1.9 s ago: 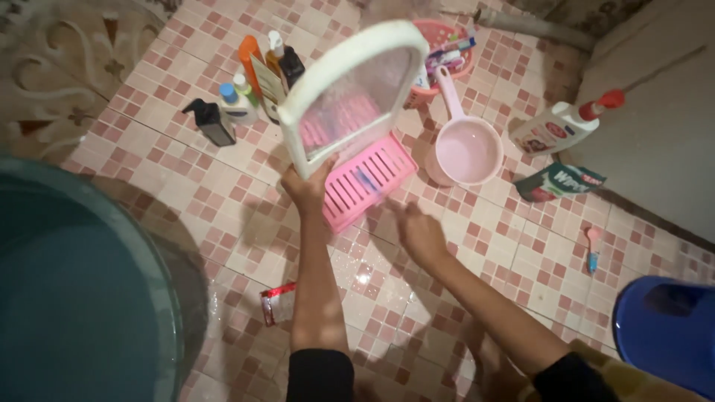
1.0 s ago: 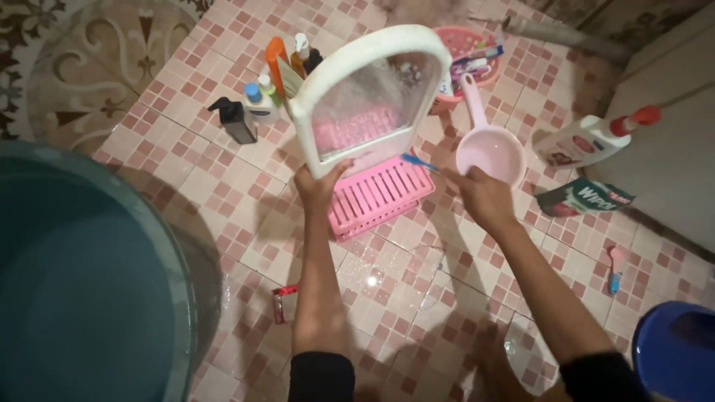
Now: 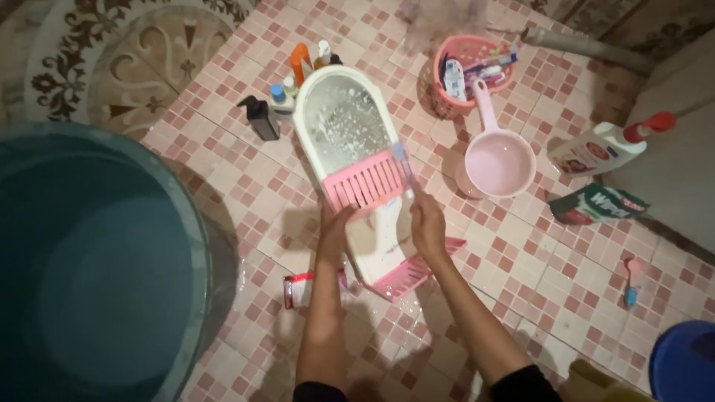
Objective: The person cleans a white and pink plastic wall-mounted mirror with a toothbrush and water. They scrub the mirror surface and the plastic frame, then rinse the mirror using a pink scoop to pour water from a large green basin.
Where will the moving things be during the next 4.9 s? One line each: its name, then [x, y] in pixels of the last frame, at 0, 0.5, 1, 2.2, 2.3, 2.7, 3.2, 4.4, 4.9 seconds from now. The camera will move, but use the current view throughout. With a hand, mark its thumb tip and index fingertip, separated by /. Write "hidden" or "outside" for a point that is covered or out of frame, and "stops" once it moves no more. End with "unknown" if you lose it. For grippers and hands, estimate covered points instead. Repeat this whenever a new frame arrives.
white mirror with pink shelves: [363, 184] [379, 188] [367, 185] [386, 166] [385, 163] [392, 160] [401, 144] [396, 106] [399, 137]
blue toothbrush: [407, 175] [394, 182] [401, 193] [390, 213] [393, 238] [391, 211] [396, 187] [455, 166] [506, 106]
left hand: [354, 208]/[346, 186] [364, 212]/[361, 196] [351, 198]/[343, 182] [344, 178]/[346, 165] [345, 175]/[345, 161] [354, 172]/[353, 158] [351, 153]/[356, 140] [345, 125]/[345, 111] [354, 127]/[359, 114]
right hand: [411, 200]/[403, 196] [412, 222]/[405, 217] [411, 235]/[399, 226] [416, 215]/[409, 211] [417, 222]/[407, 216] [418, 217]/[410, 219] [423, 195]/[409, 192] [495, 164]/[488, 161] [495, 141]/[507, 123]

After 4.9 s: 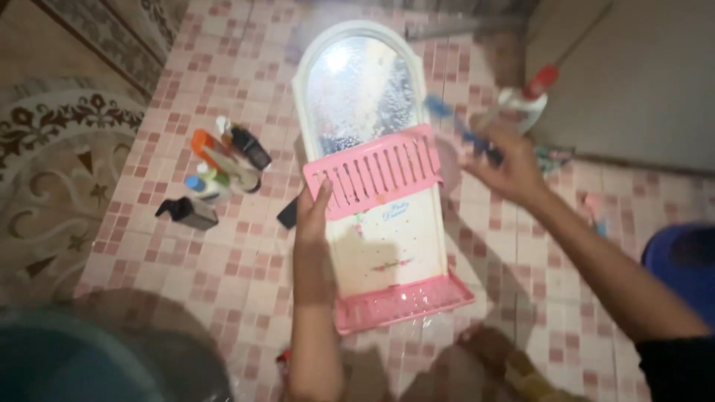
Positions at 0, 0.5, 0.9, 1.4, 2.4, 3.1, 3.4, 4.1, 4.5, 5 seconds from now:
white mirror with pink shelves: [373, 179] [456, 275] [461, 261] [480, 258] [451, 253] [454, 249] [452, 252] [450, 255] [452, 253] [446, 245]
blue toothbrush: [464, 130] [499, 269] [498, 281] [480, 258] hidden [459, 296] [461, 280] [466, 246] [455, 265] [459, 285]
left hand: [328, 183]/[327, 166] [435, 251]/[439, 238] [466, 240]/[468, 218] [483, 296]/[483, 260] [453, 298]/[403, 272] [453, 295]/[406, 267] [452, 299]/[411, 267] [453, 307]/[411, 271] [453, 297]/[399, 276] [450, 294]/[400, 272]
right hand: [464, 163]/[469, 144] [504, 301]/[510, 285] [503, 311]/[496, 308] [507, 282]/[498, 275] [476, 273]/[471, 267] [486, 295]/[481, 285] [495, 288]/[488, 281] [489, 273]/[472, 251] [478, 279]/[485, 281] [492, 292]/[467, 285]

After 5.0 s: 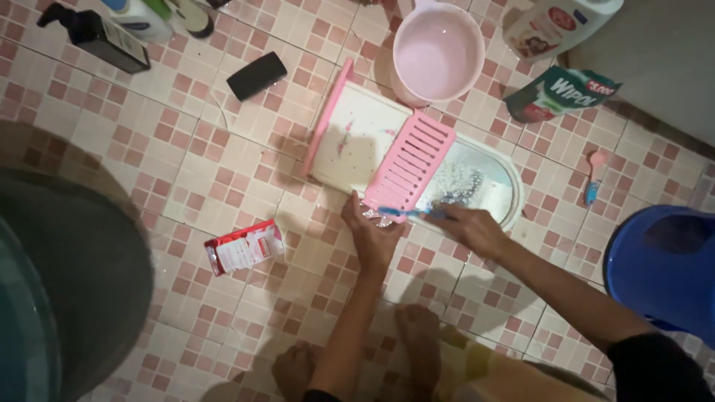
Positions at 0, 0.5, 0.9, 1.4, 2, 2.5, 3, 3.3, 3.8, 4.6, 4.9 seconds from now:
white mirror with pink shelves: [411, 168] [411, 175] [412, 186] [417, 190] [388, 165] stops
blue toothbrush: [416, 213] [415, 209] [381, 152] [429, 162] [382, 144] [365, 145] [364, 161] [376, 146] [381, 171] [382, 160] [383, 160]
red and white sachet: [245, 248] [245, 248] [245, 248] [245, 248] [245, 248] [261, 235] [331, 199] [346, 168] [356, 178] [343, 192] [343, 195]
left hand: [404, 221]/[352, 191] [384, 220]/[342, 195] [315, 187]/[314, 167] [345, 201]/[346, 186] [356, 233]/[346, 211] [251, 254]/[241, 223] [346, 195]/[344, 184] [363, 198]/[363, 187] [356, 187]/[356, 170] [339, 177]/[346, 168] [344, 175]/[351, 178]
right hand: [448, 224]/[424, 215] [451, 222]/[430, 210] [408, 172]/[386, 156] [451, 199]/[436, 186] [395, 157]/[381, 141] [393, 163]/[389, 155] [363, 208]/[369, 200] [372, 191]/[379, 189] [376, 192]/[375, 191] [404, 168]/[398, 159] [408, 169]/[399, 158]

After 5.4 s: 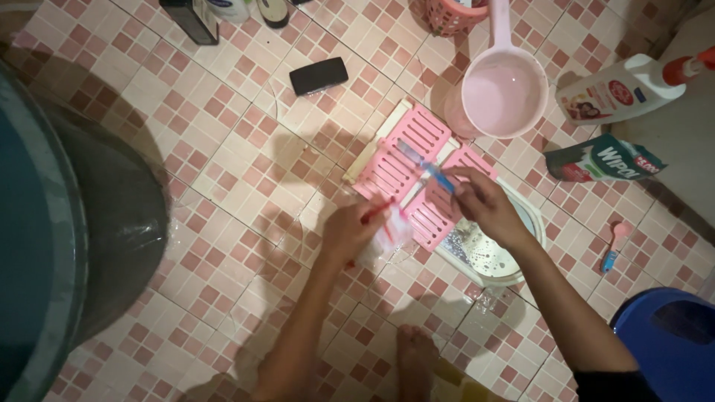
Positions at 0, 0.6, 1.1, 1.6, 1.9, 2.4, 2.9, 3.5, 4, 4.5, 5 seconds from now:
white mirror with pink shelves: [447, 194] [447, 194] [444, 196] [445, 200] [447, 201] [449, 197] [449, 197] [449, 197] [443, 209] [449, 207] [451, 207]
blue toothbrush: [430, 169] [434, 135] [425, 173] [410, 203] [419, 171] [387, 186] [375, 182] [419, 126] [436, 125] [393, 203] [444, 190]
red and white sachet: [382, 229] [361, 259] stops
left hand: [386, 210]/[381, 205] [392, 241]/[389, 203] [391, 214]/[351, 178] [390, 214]/[350, 178] [392, 220]/[353, 181] [375, 214]/[388, 196] [412, 224]/[406, 207] [402, 232]/[401, 211] [397, 219]/[385, 178] [406, 214]/[367, 165] [395, 217]/[370, 167]
right hand: [461, 191]/[447, 179] [445, 174]/[439, 158] [444, 198]/[439, 189] [440, 220]/[435, 216] [438, 196]/[437, 196] [417, 199]/[413, 194] [401, 203]/[388, 189] [412, 184]/[412, 170] [455, 156]/[447, 140] [424, 222]/[413, 216] [470, 214]/[452, 197]

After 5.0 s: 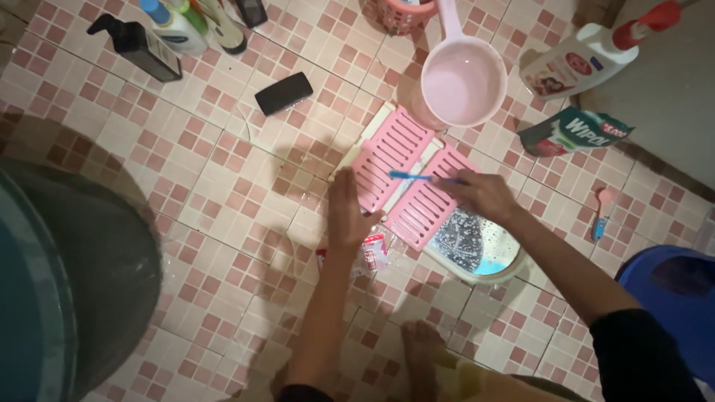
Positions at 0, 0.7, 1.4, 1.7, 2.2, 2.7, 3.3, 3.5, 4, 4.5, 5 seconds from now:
white mirror with pink shelves: [431, 195] [436, 201] [431, 198] [432, 205] [429, 207] [433, 207] [430, 207] [432, 209] [436, 200] [476, 209] [474, 192]
blue toothbrush: [427, 178] [402, 201] [387, 205] [357, 200] [428, 166] [401, 167] [433, 155] [422, 188] [471, 178] [525, 200] [517, 181]
left hand: [383, 213]/[348, 169] [372, 209]/[357, 172] [349, 186]/[352, 173] [347, 187]/[353, 171] [369, 207]/[350, 176] [380, 225]/[344, 189] [372, 205]/[335, 182] [383, 146]/[343, 130] [387, 148]/[357, 128] [401, 148]/[381, 152] [398, 166]/[391, 154]
right hand: [458, 196]/[436, 182] [422, 187]/[413, 186] [392, 178]/[400, 178] [360, 180]/[355, 180] [442, 187]/[444, 191] [424, 201]/[412, 187] [445, 177]/[447, 174] [417, 218]/[440, 193] [449, 204]/[462, 209] [496, 210]/[502, 197] [495, 197]/[493, 188]

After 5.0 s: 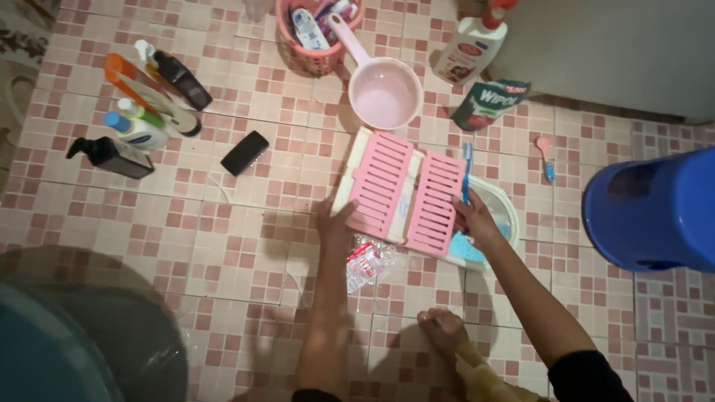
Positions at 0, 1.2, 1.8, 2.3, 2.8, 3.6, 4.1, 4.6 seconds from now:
white mirror with pink shelves: [427, 203] [390, 121] [333, 101] [331, 110] [316, 121] [308, 132] [311, 132] [321, 123]
blue toothbrush: [466, 179] [363, 163] [314, 130] [321, 160] [304, 175] [362, 137] [379, 133] [330, 157]
left hand: [355, 204]/[346, 196] [362, 176]/[354, 155] [302, 135]/[294, 119] [300, 142]/[288, 126] [296, 160]/[290, 147] [285, 169]/[279, 157] [287, 173]/[282, 160] [314, 166]/[303, 149]
right hand: [453, 199]/[450, 192] [444, 199]/[398, 179] [362, 185]/[329, 164] [360, 205]/[335, 179] [355, 209]/[332, 183] [390, 179]/[379, 153] [383, 186]/[372, 168] [362, 198]/[340, 181]

